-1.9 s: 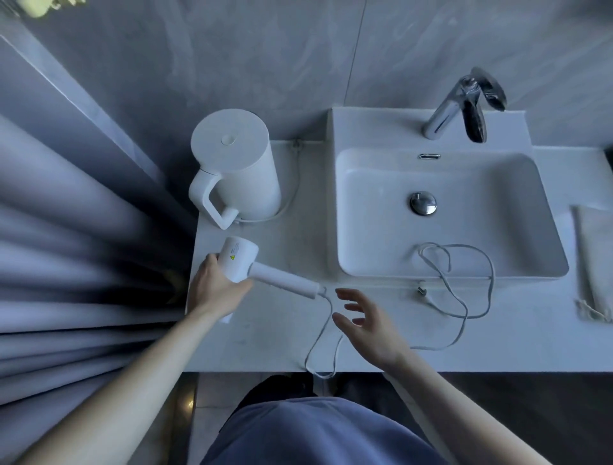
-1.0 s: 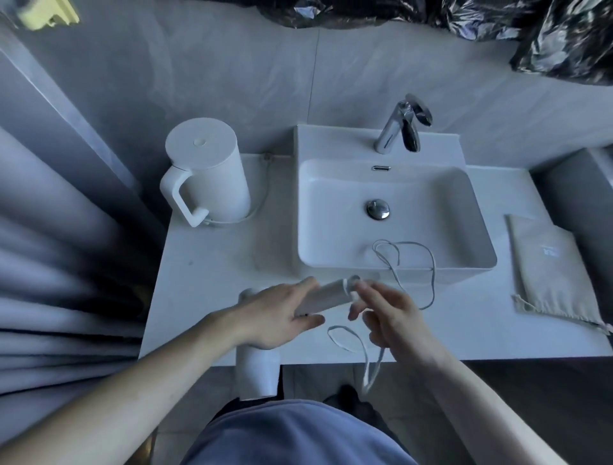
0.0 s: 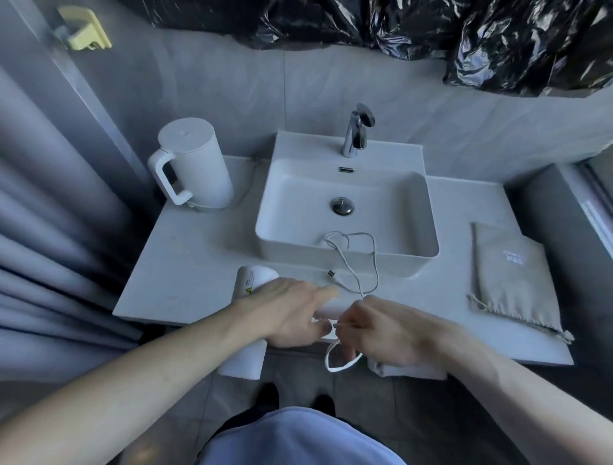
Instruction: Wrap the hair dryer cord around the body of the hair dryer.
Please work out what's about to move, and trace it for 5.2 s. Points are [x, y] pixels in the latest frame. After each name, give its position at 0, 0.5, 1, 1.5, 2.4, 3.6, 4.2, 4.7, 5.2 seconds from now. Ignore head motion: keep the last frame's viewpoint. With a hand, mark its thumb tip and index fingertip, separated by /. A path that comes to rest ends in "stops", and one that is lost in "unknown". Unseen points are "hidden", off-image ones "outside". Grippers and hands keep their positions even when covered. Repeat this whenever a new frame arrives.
white hair dryer with cord: [255, 309] [231, 300] [201, 275] [190, 273] [184, 301] [192, 284] [177, 297] [181, 266] [196, 271]
left hand: [331, 322]/[325, 307] [334, 318]/[293, 313] [305, 257]/[274, 266] [285, 287]/[276, 276] [304, 324]/[278, 315] [293, 299]/[273, 287] [295, 317]/[288, 290] [291, 254]/[301, 234] [295, 283]/[289, 272]
right hand: [347, 329]/[359, 351] [346, 262]/[363, 278] [310, 288]/[304, 318] [311, 303]/[318, 337] [306, 269]/[321, 301] [343, 276]/[351, 298] [309, 254]/[310, 281] [295, 284]/[284, 316] [324, 303]/[321, 323]

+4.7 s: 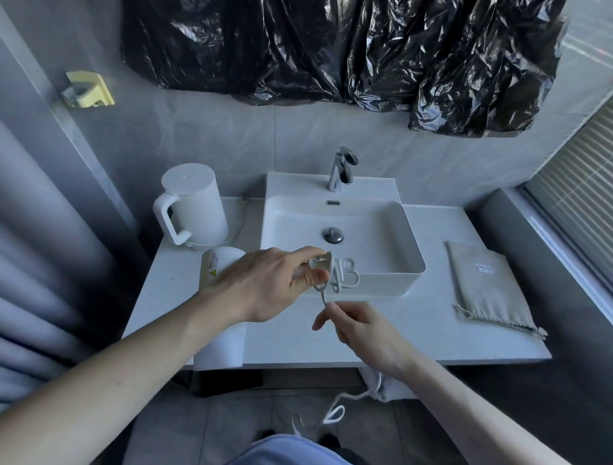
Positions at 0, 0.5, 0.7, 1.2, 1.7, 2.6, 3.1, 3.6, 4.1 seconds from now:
white hair dryer with cord: [226, 290] [232, 297] [233, 307] [228, 303] [232, 294] [227, 312] [229, 307] [224, 294] [223, 307]
left hand: [328, 270]/[327, 254] [325, 299]/[313, 292] [329, 318]/[315, 310] [333, 296]/[322, 277] [325, 263]/[326, 256] [330, 312]/[331, 292] [330, 290]/[340, 261] [314, 268]/[313, 257] [316, 299]/[315, 289]
right hand: [326, 298]/[318, 329] [365, 306]/[365, 324] [366, 273]/[373, 279] [328, 292]/[334, 301] [335, 307]/[330, 340] [343, 257]/[354, 274] [326, 301]/[328, 308] [329, 320]/[328, 347] [355, 285]/[361, 308]

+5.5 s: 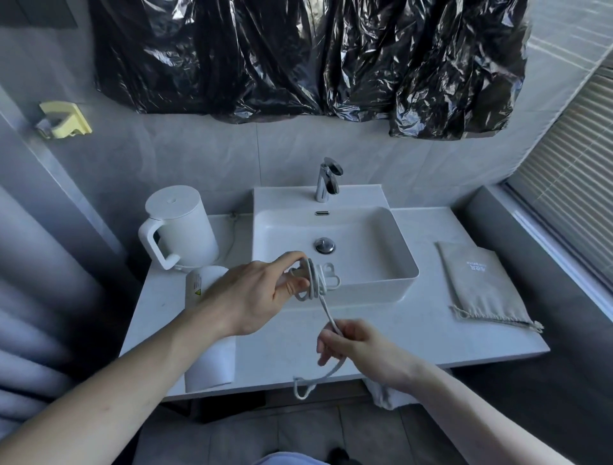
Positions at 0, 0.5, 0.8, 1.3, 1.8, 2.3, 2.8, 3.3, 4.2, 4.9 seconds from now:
white hair dryer with cord: [213, 309] [221, 319] [221, 329] [222, 328] [228, 334] [221, 322] [221, 336] [211, 344] [221, 326] [223, 341]
left hand: [308, 280]/[307, 264] [310, 296]/[306, 286] [314, 320]/[313, 308] [325, 314]/[328, 261] [312, 275]/[327, 276] [312, 288]/[311, 282] [317, 328]/[313, 318] [316, 330]/[312, 309] [322, 322]/[321, 310] [319, 329]/[329, 292]
right hand: [321, 332]/[321, 350] [334, 333]/[340, 359] [346, 274]/[356, 298] [317, 267]/[331, 293] [323, 304]/[316, 339] [340, 340]/[342, 366] [348, 285]/[353, 300] [340, 259]/[347, 280] [327, 309]/[347, 332] [319, 311]/[334, 321]

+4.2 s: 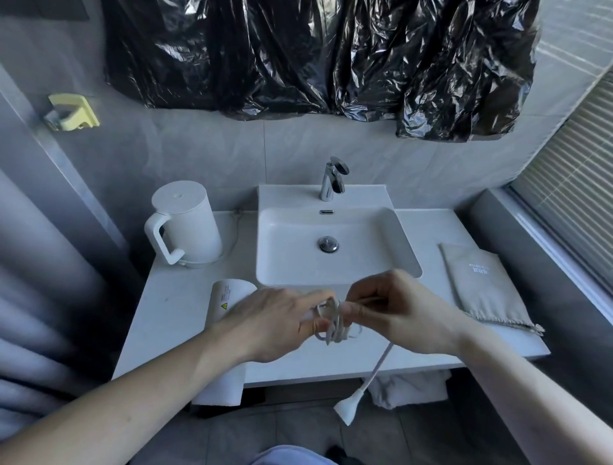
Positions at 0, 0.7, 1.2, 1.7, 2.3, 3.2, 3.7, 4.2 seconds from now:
white hair dryer with cord: [230, 321] [233, 336] [226, 311] [229, 323] [230, 336] [238, 327] [240, 350] [240, 360]
left hand: [331, 319]/[329, 307] [328, 325]/[338, 289] [313, 296]/[315, 292] [309, 321]/[308, 322] [318, 327]/[329, 298] [317, 307]/[324, 299] [327, 327]/[327, 331] [328, 337]/[321, 343]
right hand: [338, 306]/[357, 329] [327, 308]/[341, 319] [332, 344]/[332, 374] [350, 295]/[354, 309] [329, 303]/[340, 314] [347, 352]/[342, 356] [335, 310]/[348, 322] [328, 313]/[328, 327]

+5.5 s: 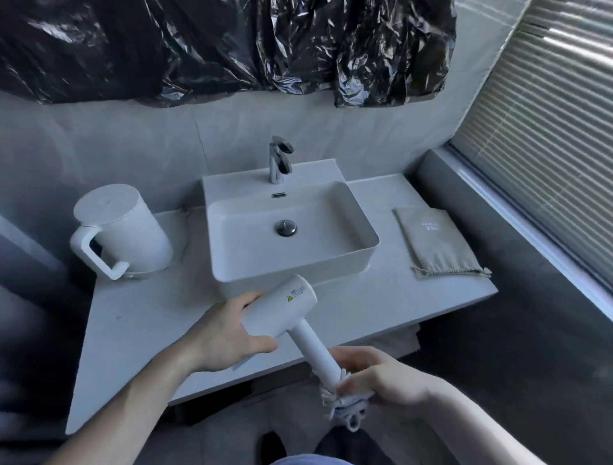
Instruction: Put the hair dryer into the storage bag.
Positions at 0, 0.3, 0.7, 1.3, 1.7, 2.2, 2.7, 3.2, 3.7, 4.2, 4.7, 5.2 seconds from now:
white hair dryer with cord: [292, 319] [363, 302] [507, 281] [550, 250] [541, 234] [534, 219] [512, 191] [485, 196] [482, 203] hidden hidden hidden
beige drawstring storage bag: [438, 241] [438, 241] [438, 241] [438, 241] [438, 241] [437, 241] [437, 244] [434, 235] [456, 235] [458, 245] [457, 248] [442, 249]
left hand: [277, 343]/[275, 305] [356, 316]/[348, 281] [430, 274]/[419, 265] [465, 280]/[458, 269] [444, 279]/[443, 277] [452, 243]/[452, 245] [436, 231]/[437, 222] [459, 217]/[439, 193] [453, 213]/[458, 184] [475, 204]/[469, 180] [464, 211]/[468, 191] [457, 214]/[462, 199]
right hand: [339, 394]/[321, 382] [388, 371]/[383, 364] [516, 336]/[510, 339] [545, 288]/[537, 289] [534, 266]/[527, 267] [536, 249]/[530, 254] [534, 226]/[537, 223] [531, 211]/[525, 207] [521, 201]/[510, 201] [474, 211]/[471, 198] [465, 219]/[473, 217] [461, 224]/[464, 215]

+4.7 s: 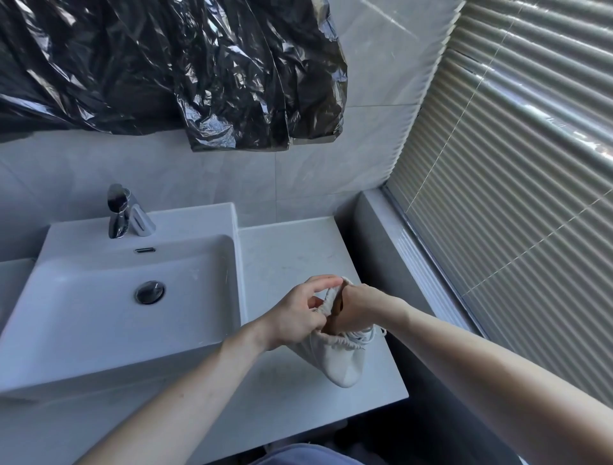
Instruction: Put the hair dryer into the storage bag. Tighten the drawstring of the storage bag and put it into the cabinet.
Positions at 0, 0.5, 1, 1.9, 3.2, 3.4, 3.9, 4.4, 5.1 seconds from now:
white hair dryer with cord: hidden hidden [315, 333] [291, 300] [295, 302] [290, 300] [310, 328] hidden hidden
beige drawstring storage bag: [335, 350] [316, 350] [305, 344] [302, 339] [304, 344] [304, 342] [309, 328] [303, 324] [306, 317]
left hand: [316, 321]/[338, 283] [305, 324]/[331, 292] [295, 324]/[321, 291] [256, 300]/[280, 304] [272, 299]/[275, 306] [266, 298]/[270, 305] [306, 312]/[303, 307] [291, 267]/[300, 260] [272, 259]/[265, 272]
right hand: [320, 330]/[339, 322] [313, 337]/[324, 320] [321, 336]/[309, 324] [336, 316]/[334, 313] [325, 277]/[341, 271] [322, 282]/[322, 282] [343, 270]/[318, 264] [311, 322]/[332, 303] [361, 299]/[349, 298]

